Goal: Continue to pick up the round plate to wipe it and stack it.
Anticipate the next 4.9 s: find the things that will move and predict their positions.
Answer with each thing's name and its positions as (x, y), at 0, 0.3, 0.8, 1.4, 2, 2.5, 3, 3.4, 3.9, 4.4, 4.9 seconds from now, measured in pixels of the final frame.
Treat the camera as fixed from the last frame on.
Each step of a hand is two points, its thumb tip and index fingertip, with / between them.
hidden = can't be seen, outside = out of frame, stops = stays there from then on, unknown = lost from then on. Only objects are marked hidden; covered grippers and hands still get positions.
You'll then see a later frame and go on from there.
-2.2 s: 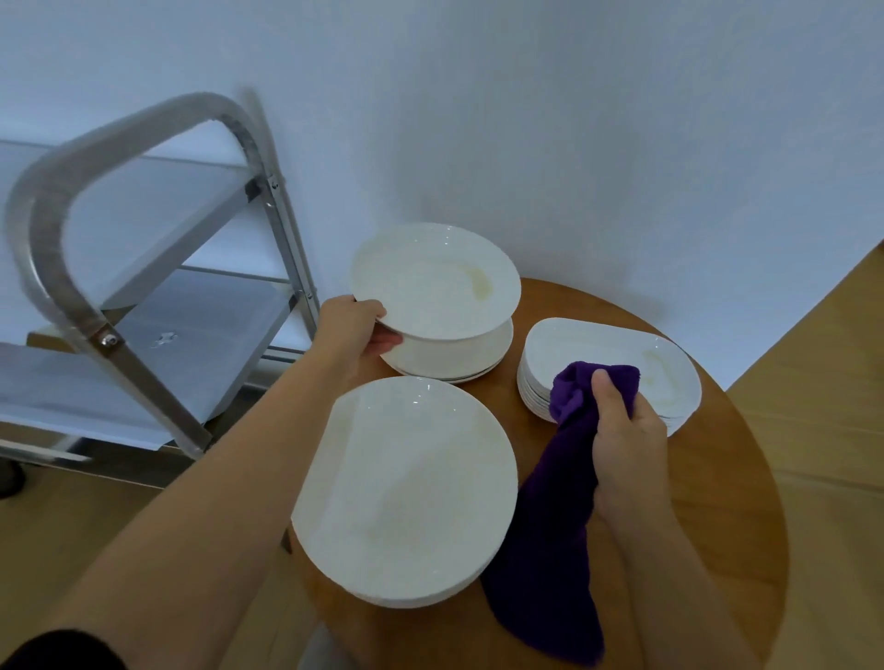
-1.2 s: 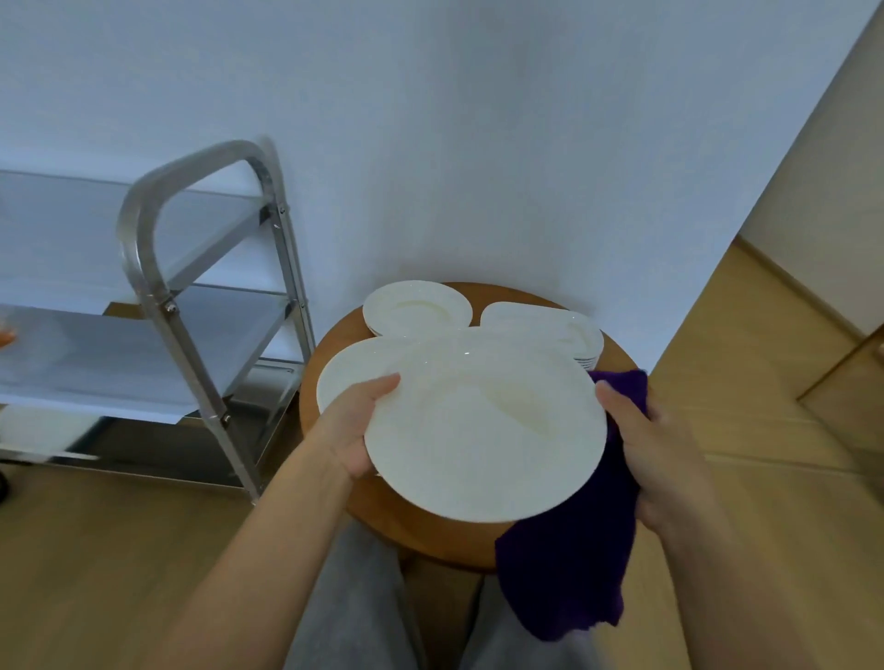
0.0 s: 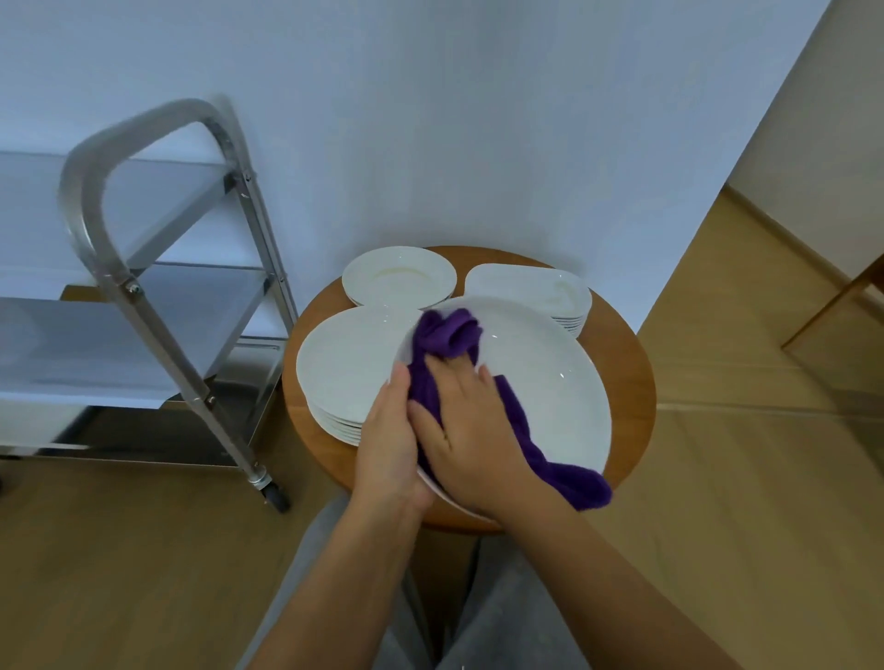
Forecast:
purple cloth: (463, 366) (464, 445) (424, 448) (494, 410) (507, 419) (540, 479) (537, 421) (544, 407) (526, 398) (566, 386) (561, 394)
round white plate: (508, 401) (460, 391) (494, 439) (440, 394) (438, 337) (452, 360) (444, 420) (447, 391) (458, 344) (472, 381) (487, 341)
left hand: (408, 361)/(419, 368) (365, 355)/(386, 351) (409, 365)/(428, 367) (366, 340)/(376, 335) (341, 302)/(370, 294) (345, 290)/(380, 309) (453, 344)/(420, 363) (388, 282)/(383, 342) (331, 314)/(372, 329) (403, 305)/(419, 319) (385, 336)/(404, 323)
right hand: (408, 394)/(414, 352) (447, 495)/(422, 436) (400, 473)/(393, 404) (455, 431)/(489, 353) (450, 415)/(475, 363) (551, 341)/(537, 339) (472, 415)/(432, 299) (517, 395)/(485, 297) (554, 335)/(547, 318) (545, 318)/(545, 295) (586, 338)/(584, 312)

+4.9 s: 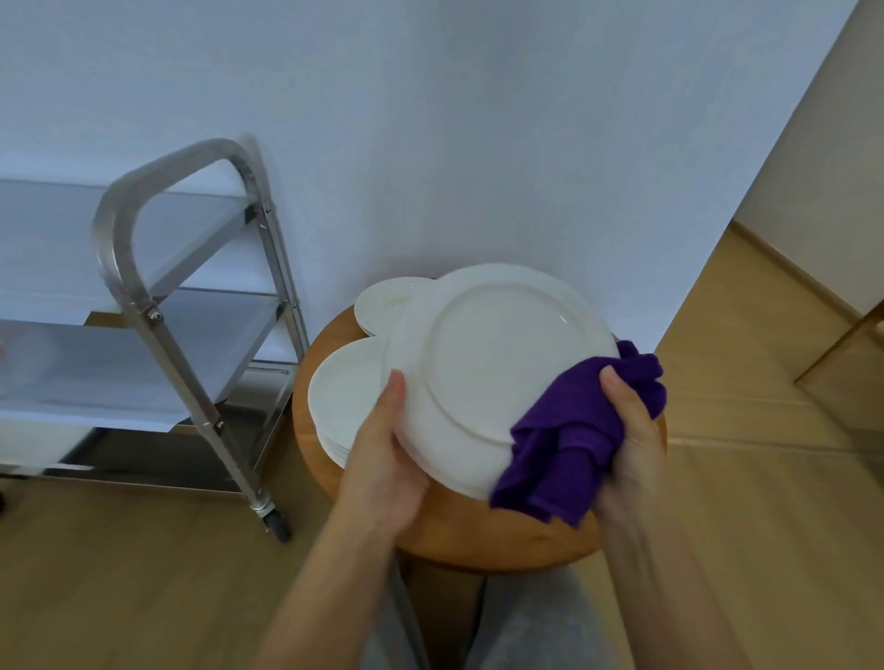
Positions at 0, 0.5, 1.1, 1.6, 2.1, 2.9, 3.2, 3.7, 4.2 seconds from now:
purple cloth: (573, 435) (533, 476) (524, 335) (509, 405) (515, 439) (496, 456) (497, 436) (497, 370) (494, 372)
round white plate: (500, 380) (489, 393) (448, 397) (421, 377) (413, 351) (397, 383) (382, 381) stops
round white plate: (387, 301) (387, 301) (387, 301) (387, 301) (387, 301) (387, 301) (387, 301) (387, 301) (403, 232)
left hand: (400, 372)/(418, 359) (404, 366)/(413, 347) (423, 360)/(414, 354) (375, 357)/(369, 331) (439, 386)/(418, 382) (439, 438)/(437, 415) (413, 364)/(409, 371) (380, 316)/(367, 303) (369, 321)/(365, 320)
right hand: (598, 380)/(596, 353) (562, 425)/(561, 401) (468, 353)/(494, 294) (491, 400)/(503, 354) (520, 373)/(544, 348) (501, 389)/(521, 373) (502, 374)/(523, 356) (491, 328)/(504, 313) (485, 335)/(495, 319)

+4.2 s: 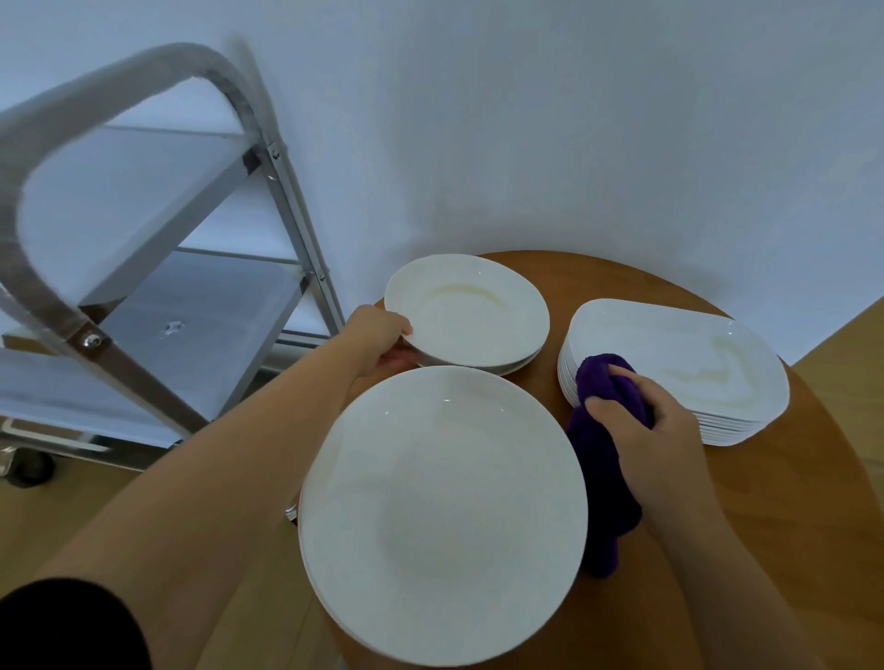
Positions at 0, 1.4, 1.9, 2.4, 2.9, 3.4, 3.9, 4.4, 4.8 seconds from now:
purple cloth: (602, 456) outside outside outside outside outside outside outside hidden
left hand: (405, 335)/(401, 328) outside/(498, 629) outside outside outside outside outside outside outside
right hand: (592, 392)/(606, 359) outside outside/(819, 637) outside outside outside outside outside unknown

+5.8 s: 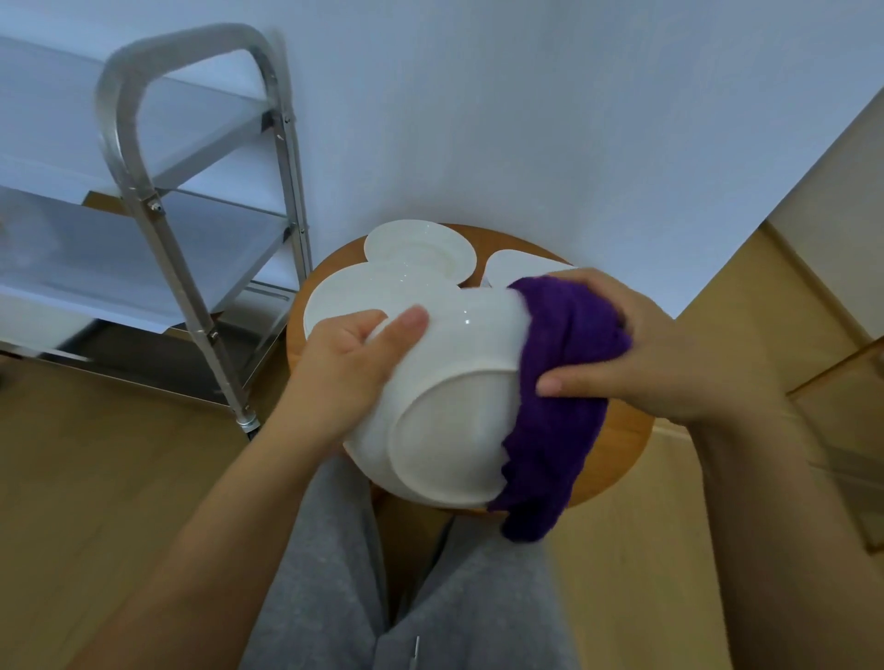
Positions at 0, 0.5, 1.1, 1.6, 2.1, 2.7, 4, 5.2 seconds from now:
purple cloth: (555, 401) (548, 434) (521, 448) (565, 379) (455, 372) (527, 337) (511, 483) (478, 389)
round white plate: (459, 397) (483, 358) (481, 332) (498, 361) (468, 339) (452, 364) (485, 363) (388, 318)
left hand: (418, 307)/(419, 345) (363, 324)/(382, 325) (398, 293)/(424, 284) (468, 358)/(473, 332) (382, 303)/(402, 304) (393, 307)/(408, 293) (511, 412)/(488, 340) (317, 322)/(301, 305)
right hand: (530, 399)/(523, 287) (584, 357)/(577, 349) (546, 383)/(565, 367) (578, 318)/(607, 284) (415, 434)/(432, 362) (509, 380)/(523, 314) (541, 389)/(536, 374) (479, 322)/(504, 316)

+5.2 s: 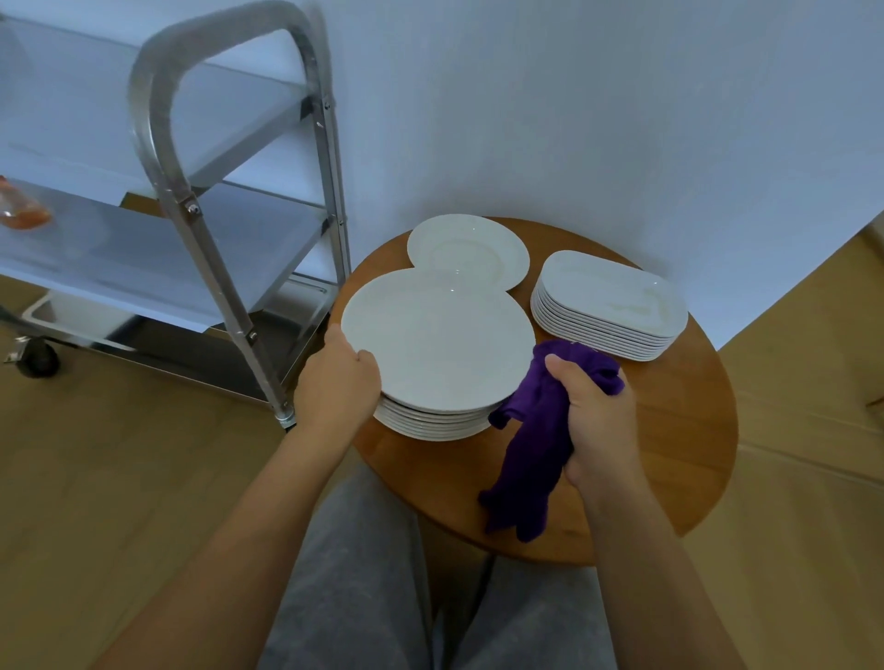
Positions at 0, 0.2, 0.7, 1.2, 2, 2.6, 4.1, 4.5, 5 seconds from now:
purple cloth: (541, 428) (534, 424) (570, 353) (551, 359) (580, 330) (647, 524) (574, 461) (486, 502) (579, 445)
round white plate: (438, 338) (439, 324) (430, 373) stops
round white plate: (468, 250) (468, 250) (468, 250) (472, 243) (503, 183) (560, 379) (552, 444) (575, 554) (544, 459)
left hand: (360, 341)/(342, 319) (360, 337)/(343, 327) (401, 245)/(399, 256) (428, 254)/(428, 254) (422, 211)/(430, 209) (467, 296)/(482, 307) (453, 341)/(484, 330) (527, 393)/(549, 412) (468, 327)/(484, 321)
right hand: (544, 350)/(574, 343) (537, 347)/(571, 342) (579, 277)/(613, 271) (530, 298)/(543, 291) (601, 248)/(608, 264) (649, 427)/(644, 410) (546, 533)/(543, 428) (486, 575)/(459, 455) (522, 477)/(597, 396)

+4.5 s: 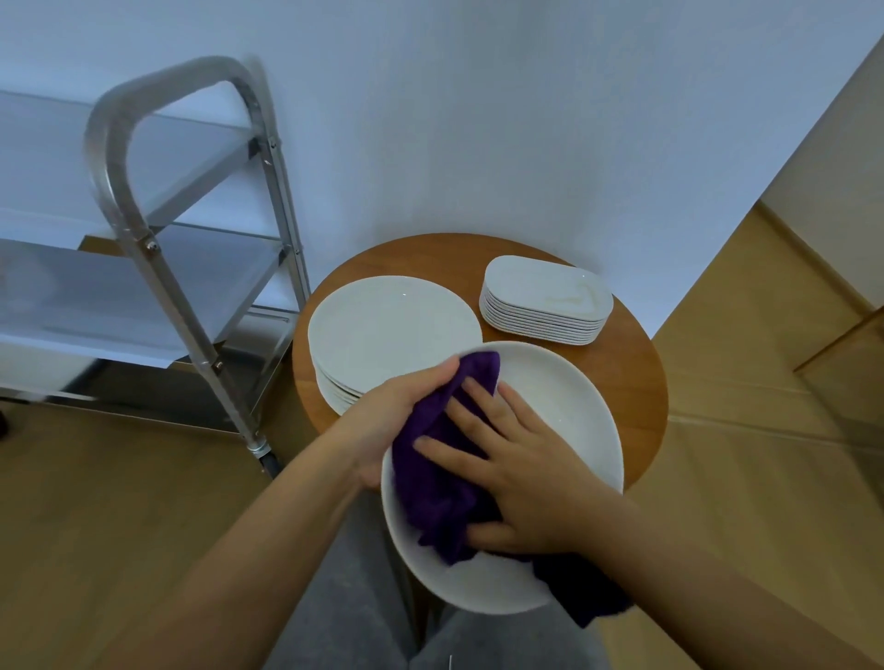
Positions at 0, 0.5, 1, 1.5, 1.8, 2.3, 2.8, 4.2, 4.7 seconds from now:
purple cloth: (442, 463) (513, 402) (499, 415) (559, 505) (600, 399) (538, 350) (595, 380) (545, 408) (496, 352)
round white plate: (504, 472) (466, 396) (491, 335) (510, 341) (451, 347) (451, 374) (476, 334) (498, 357) (445, 338)
left hand: (460, 359)/(481, 374) (405, 310)/(418, 303) (445, 275)/(438, 286) (392, 281)/(416, 298) (353, 253)/(357, 310) (462, 259)/(423, 309) (350, 243)/(377, 292) (426, 321)/(429, 331) (364, 304)/(375, 309)
right hand: (448, 525)/(415, 426) (466, 432)/(526, 364) (486, 409)/(499, 419) (536, 453)/(546, 358) (636, 355)/(601, 325) (504, 390)/(493, 205) (587, 363)/(559, 287) (546, 296)/(611, 263) (452, 374)/(484, 313)

